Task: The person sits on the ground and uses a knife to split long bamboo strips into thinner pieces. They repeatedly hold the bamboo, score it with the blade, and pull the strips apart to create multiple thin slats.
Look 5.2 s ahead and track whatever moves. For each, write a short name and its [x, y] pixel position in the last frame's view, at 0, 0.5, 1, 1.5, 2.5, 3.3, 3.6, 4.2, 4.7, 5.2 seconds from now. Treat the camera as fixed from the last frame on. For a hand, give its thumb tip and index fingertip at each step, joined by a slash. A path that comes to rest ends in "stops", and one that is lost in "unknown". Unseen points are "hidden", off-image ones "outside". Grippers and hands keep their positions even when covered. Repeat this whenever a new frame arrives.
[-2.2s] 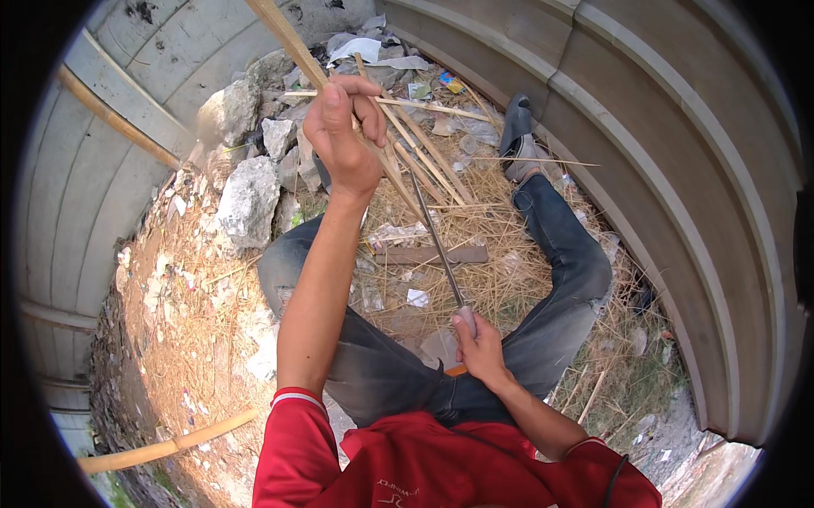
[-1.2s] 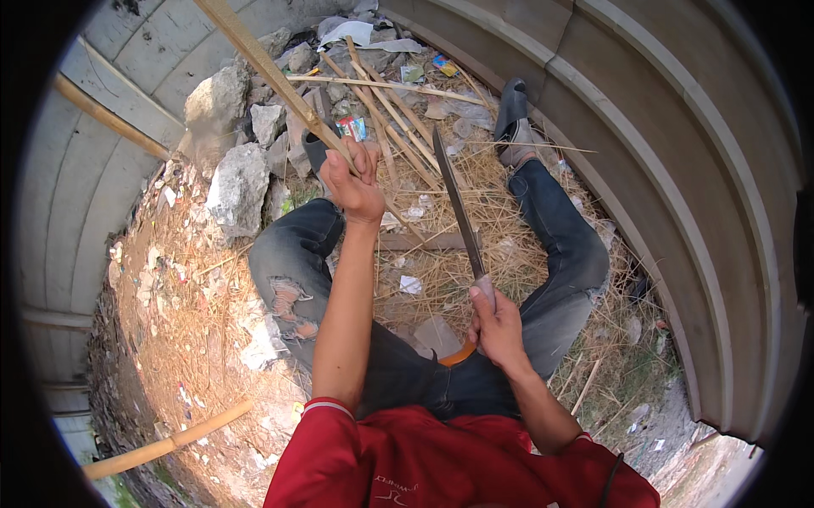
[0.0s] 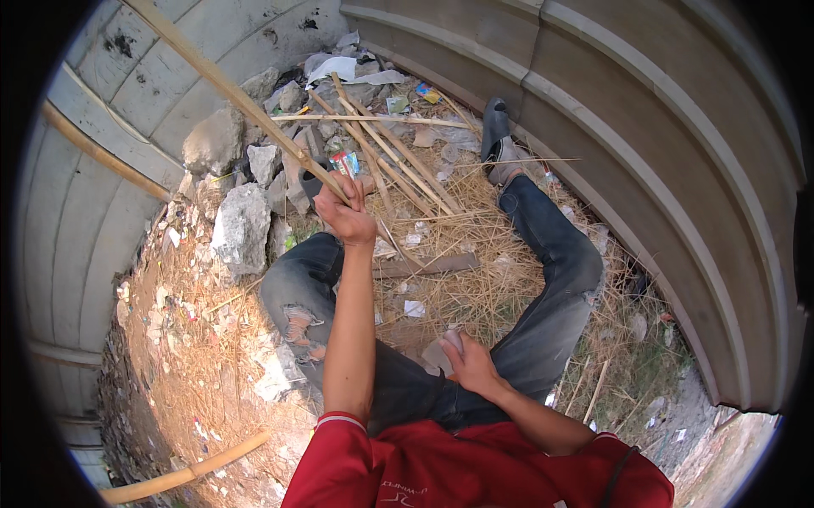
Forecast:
machete: [439, 311] [429, 267] [427, 263] [417, 289] [466, 222] [456, 258] [455, 305] [432, 295] [429, 278] [435, 266]
left hand: [305, 203]/[346, 197] [299, 200]/[344, 198] [299, 187]/[343, 199] [287, 186]/[334, 205] [282, 182]/[326, 203] [290, 174]/[333, 199] [291, 169]/[333, 195] [318, 155]/[344, 178] [330, 149]/[348, 168] [331, 150]/[346, 163]
right hand: [454, 341]/[458, 346] [443, 341]/[448, 336] [441, 342]/[450, 339] [438, 341]/[447, 340] [470, 323]/[469, 333] [470, 315]/[472, 331] [462, 335]/[465, 348] [446, 340]/[451, 348] [457, 333]/[461, 343] [458, 341]/[459, 345]

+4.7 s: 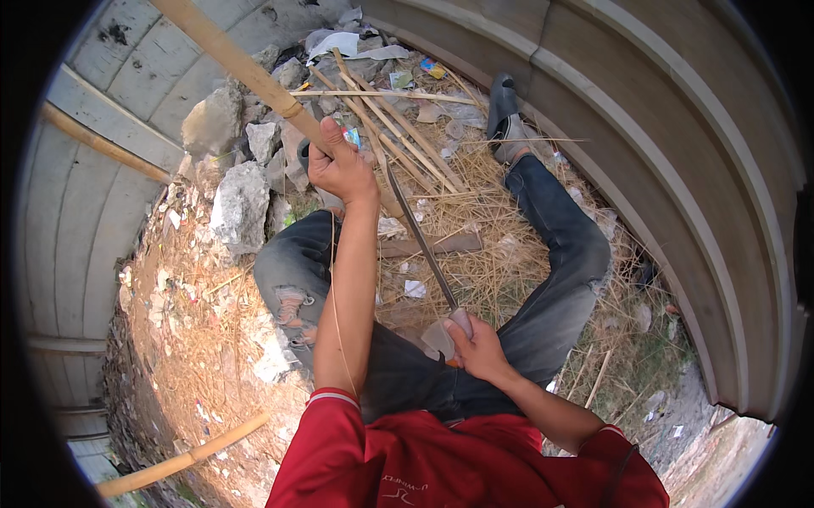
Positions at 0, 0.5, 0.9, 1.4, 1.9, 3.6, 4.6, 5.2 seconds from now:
long bamboo strip: [290, 109] [289, 110] [281, 115] [277, 121] [391, 100] [259, 180] [405, 243] [423, 198]
machete: [429, 258] [435, 246] [464, 201] [472, 239] [464, 128] [573, 262] hidden [535, 232]
blue utility knife: hidden hidden hidden hidden hidden [538, 336] hidden [541, 131]
left hand: [322, 122]/[342, 142] [323, 123]/[340, 138] [317, 126]/[335, 142] [316, 135]/[336, 148] [299, 202]/[293, 184] [284, 265]/[299, 251] [388, 341]/[398, 332] [409, 307]/[413, 304]
right hand: [456, 318]/[461, 328] [457, 326]/[459, 329] [460, 318]/[453, 321] [450, 305]/[461, 308] [407, 205]/[431, 201] [593, 310]/[606, 302] [635, 274]/[635, 263] [558, 144]/[553, 132]

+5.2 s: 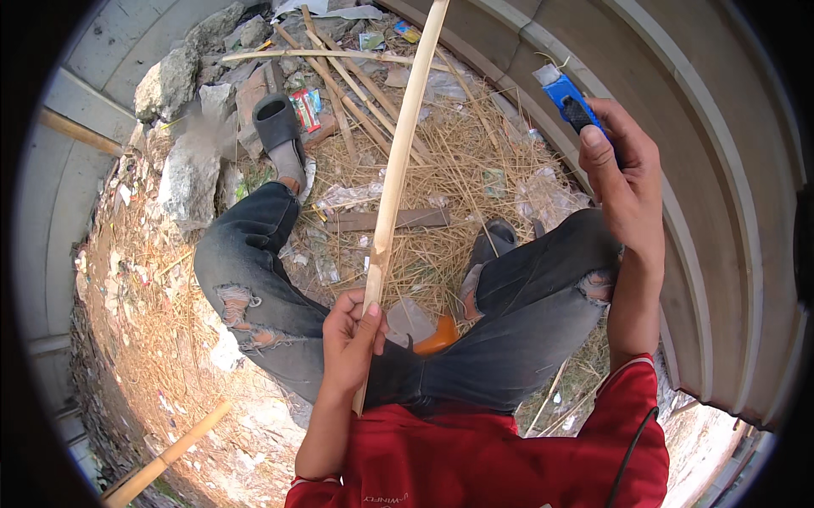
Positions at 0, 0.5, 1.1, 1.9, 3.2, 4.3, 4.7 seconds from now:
long bamboo strip: [396, 171] [407, 100] [364, 31] [318, 69] [390, 93] [385, 142] [373, 134]
blue utility knife: [575, 112] [513, 147] [500, 162] [394, 161] [408, 145] [430, 86] [391, 172]
left hand: [376, 303]/[380, 298] [381, 272]/[391, 277] [355, 235]/[346, 211] [342, 149]/[318, 135] [366, 179]/[374, 160] [371, 207]/[376, 188] [368, 207]/[358, 183]
right hand: [584, 129]/[572, 113] [534, 166]/[522, 156] [512, 183]/[506, 126] [406, 170]/[389, 148] [404, 149]/[426, 153] [419, 92]/[445, 108] [391, 175]/[416, 171]

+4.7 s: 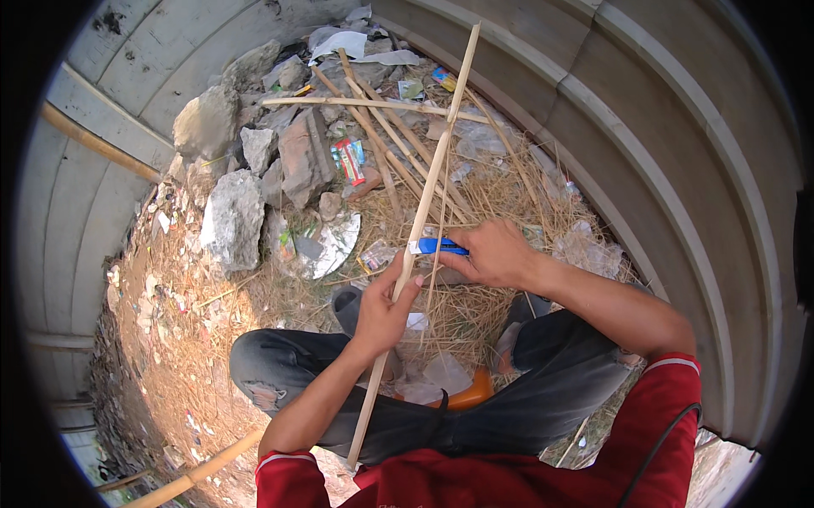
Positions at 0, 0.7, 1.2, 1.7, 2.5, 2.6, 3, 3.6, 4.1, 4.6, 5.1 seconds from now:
long bamboo strip: [424, 210] [451, 227] [458, 215] [457, 180] [454, 226] [456, 223] [456, 212] [443, 188] [456, 224] [470, 233] [460, 231]
blue utility knife: [440, 246] [570, 123] [476, 192] [485, 190] [517, 145] [517, 142] [603, 115] [450, 269] [499, 177] [536, 151] [528, 188]
left hand: [420, 281]/[408, 254] [420, 309]/[423, 280] [440, 293]/[434, 255] [433, 295]/[425, 260] [430, 313]/[427, 278] [431, 318]/[430, 282] [412, 322]/[420, 289] [425, 288]/[421, 250] [430, 316]/[429, 277] [427, 330]/[435, 292] [417, 321]/[427, 295]
right hand: [442, 254]/[463, 246] [564, 127]/[572, 149] [459, 203]/[466, 218] [476, 200]/[487, 208] [506, 147]/[529, 173] [521, 131]/[538, 159] [597, 118]/[605, 151] [445, 277]/[475, 279] [489, 180]/[517, 203] [526, 154]/[546, 170] [520, 196]/[546, 202]

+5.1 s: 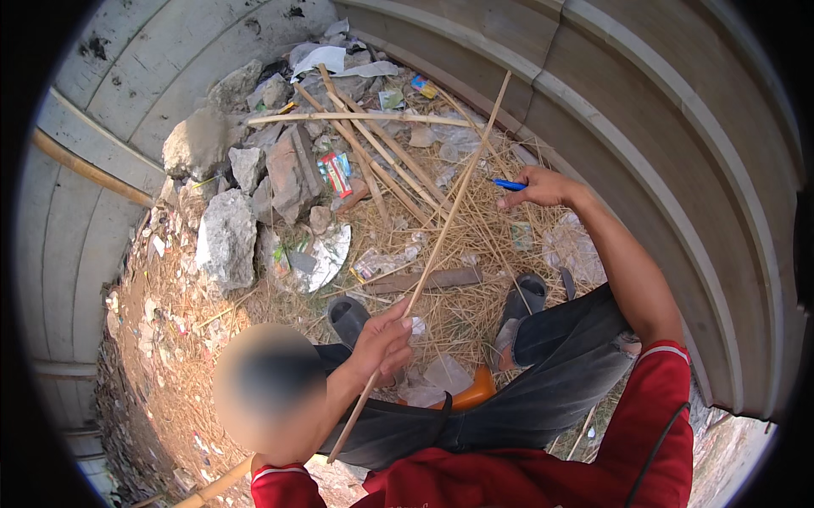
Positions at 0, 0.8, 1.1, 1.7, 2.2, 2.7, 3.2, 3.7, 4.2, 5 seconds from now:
long bamboo strip: [445, 231] [474, 251] [475, 249] [459, 222] [485, 234] [493, 240] [438, 202] [434, 177] [469, 228] [427, 202]
blue utility knife: [510, 185] [535, 151] [566, 125] [568, 132] [595, 116] [652, 144] [559, 136] [441, 277] [527, 130] [440, 277]
left hand: [409, 322]/[419, 296] [423, 341]/[432, 311] [427, 342]/[435, 311] [427, 328]/[421, 291] [437, 346]/[434, 305] [438, 351]/[439, 312] [426, 312]/[412, 271] [427, 297]/[406, 256] [437, 336]/[427, 295] [414, 300]/[411, 265]
right hand: [503, 193]/[529, 197] [527, 166]/[529, 165] [545, 117]/[545, 126] [554, 146]/[571, 128] [576, 117]/[596, 109] [653, 123]/[644, 123] [555, 140]/[569, 153] [439, 293]/[455, 280] [523, 127]/[532, 145] [434, 282]/[449, 277]

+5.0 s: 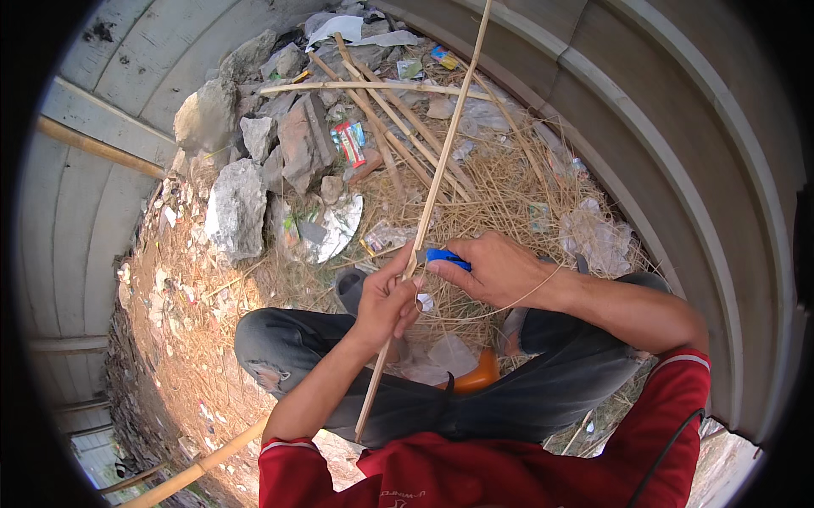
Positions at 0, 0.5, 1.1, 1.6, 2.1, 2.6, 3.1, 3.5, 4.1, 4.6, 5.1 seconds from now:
long bamboo strip: [438, 178] [448, 207] [466, 223] [470, 221] [474, 216] [490, 222] [500, 217] [488, 217] [481, 200] [425, 178] [467, 216]
blue utility knife: [446, 259] [482, 177] [533, 135] [535, 137] [572, 115] [560, 116] [592, 126] [563, 135] [578, 126] [443, 275] [530, 134]
left hand: [418, 282]/[418, 244] [428, 286]/[430, 250] [424, 320]/[432, 284] [423, 319]/[433, 285] [423, 321]/[433, 283] [432, 330]/[441, 292] [437, 336]/[444, 293] [444, 320]/[453, 280] [438, 307]/[451, 285] [395, 263]/[426, 251] [423, 294]/[445, 291]
right hand: [439, 265]/[457, 259] [471, 182]/[491, 187] [521, 136]/[540, 147] [523, 142]/[545, 159] [546, 132]/[558, 124] [545, 124]/[548, 124] [567, 97]/[569, 110] [535, 104]/[528, 114] [563, 90]/[553, 109] [441, 284]/[446, 270] [514, 134]/[526, 143]

